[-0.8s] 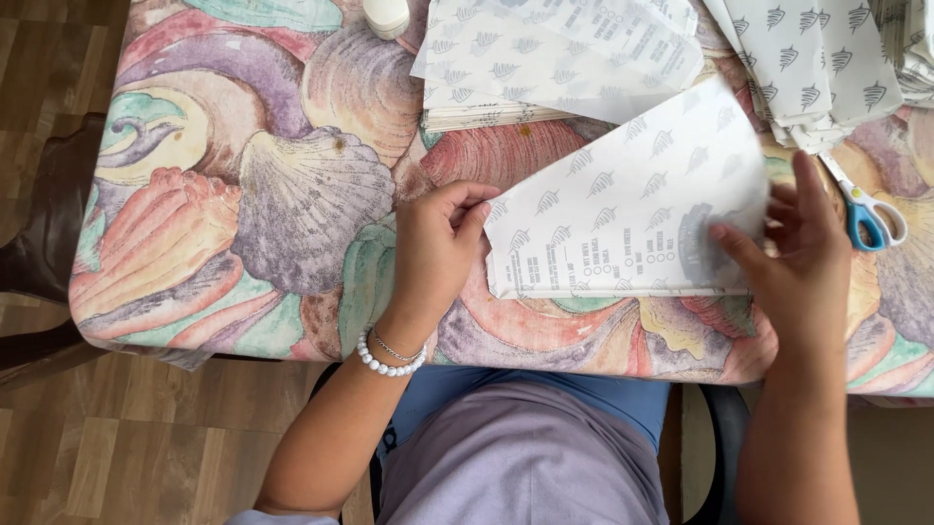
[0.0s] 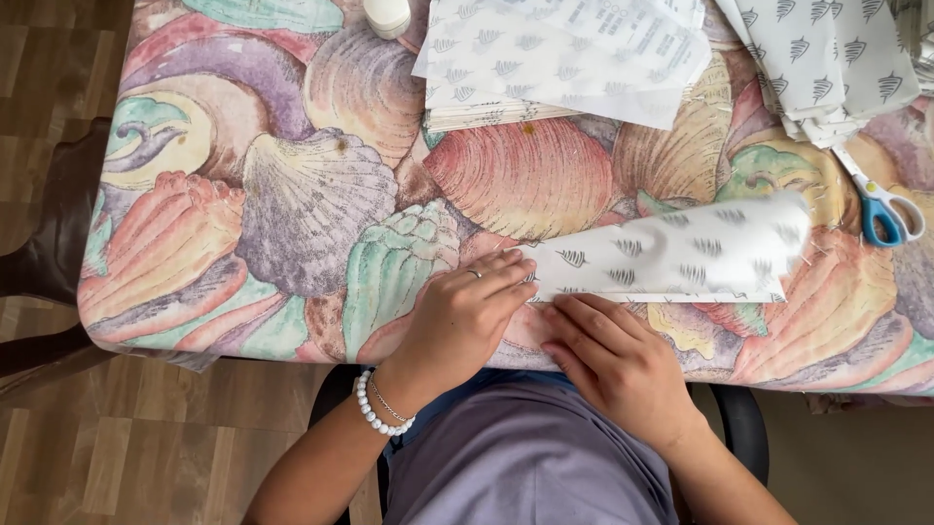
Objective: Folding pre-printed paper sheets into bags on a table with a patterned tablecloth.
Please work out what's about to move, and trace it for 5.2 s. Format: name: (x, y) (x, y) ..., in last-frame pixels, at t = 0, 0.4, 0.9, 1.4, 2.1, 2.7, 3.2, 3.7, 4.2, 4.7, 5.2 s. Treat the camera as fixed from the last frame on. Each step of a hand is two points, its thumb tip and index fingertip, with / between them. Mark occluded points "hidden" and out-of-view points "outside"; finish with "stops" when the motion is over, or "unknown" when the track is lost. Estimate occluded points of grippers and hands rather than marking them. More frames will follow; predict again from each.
left hand: (518, 290)/(536, 285) (519, 296)/(535, 293) (523, 297)/(528, 299) (516, 300)/(532, 298) (521, 303)/(527, 306) (515, 298)/(521, 307) (519, 307)/(538, 308) (535, 303)/(544, 306) (535, 302)/(546, 301) (519, 301)/(541, 305) (541, 298)/(556, 301)
right hand: (548, 344)/(546, 313) (555, 346)/(552, 327) (604, 296)/(594, 298) (648, 310)/(627, 291) (659, 313)/(656, 298) (672, 306)/(655, 297) (683, 306)/(666, 296) (696, 307)/(679, 294) (614, 307)/(617, 247) (687, 229)/(673, 222) (710, 301)/(692, 287)

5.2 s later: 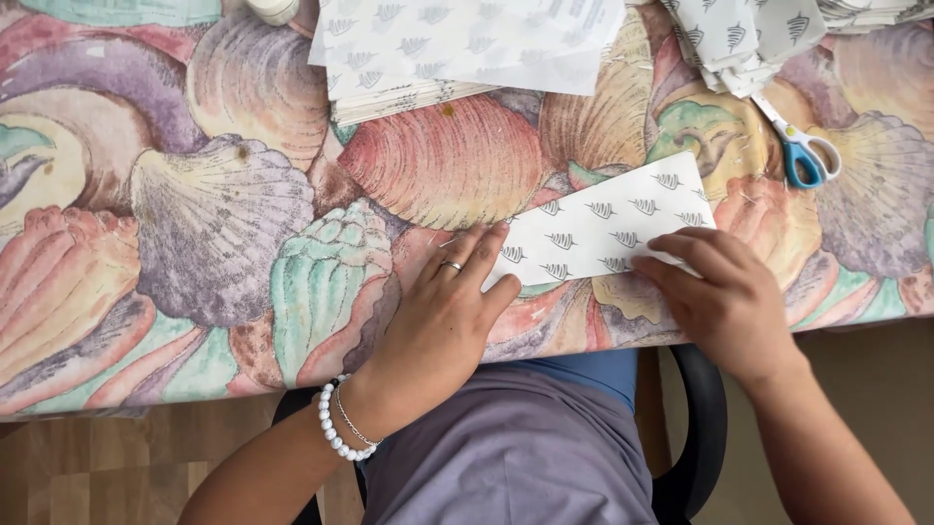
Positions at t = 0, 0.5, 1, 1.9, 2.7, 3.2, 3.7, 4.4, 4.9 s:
left hand: (486, 291)/(503, 291) (496, 284)/(522, 291) (504, 283)/(537, 260) (527, 286)/(537, 259) (506, 291)/(528, 271) (509, 296)/(534, 276) (524, 295)/(541, 260) (531, 290)/(536, 262) (530, 290)/(543, 260)
right hand: (655, 268)/(636, 256) (664, 269)/(657, 260) (665, 271)/(658, 258) (607, 254)/(591, 188) (701, 191)/(691, 154) (701, 270)/(675, 258) (711, 263)/(683, 254) (576, 241)/(561, 196) (680, 260)/(676, 244)

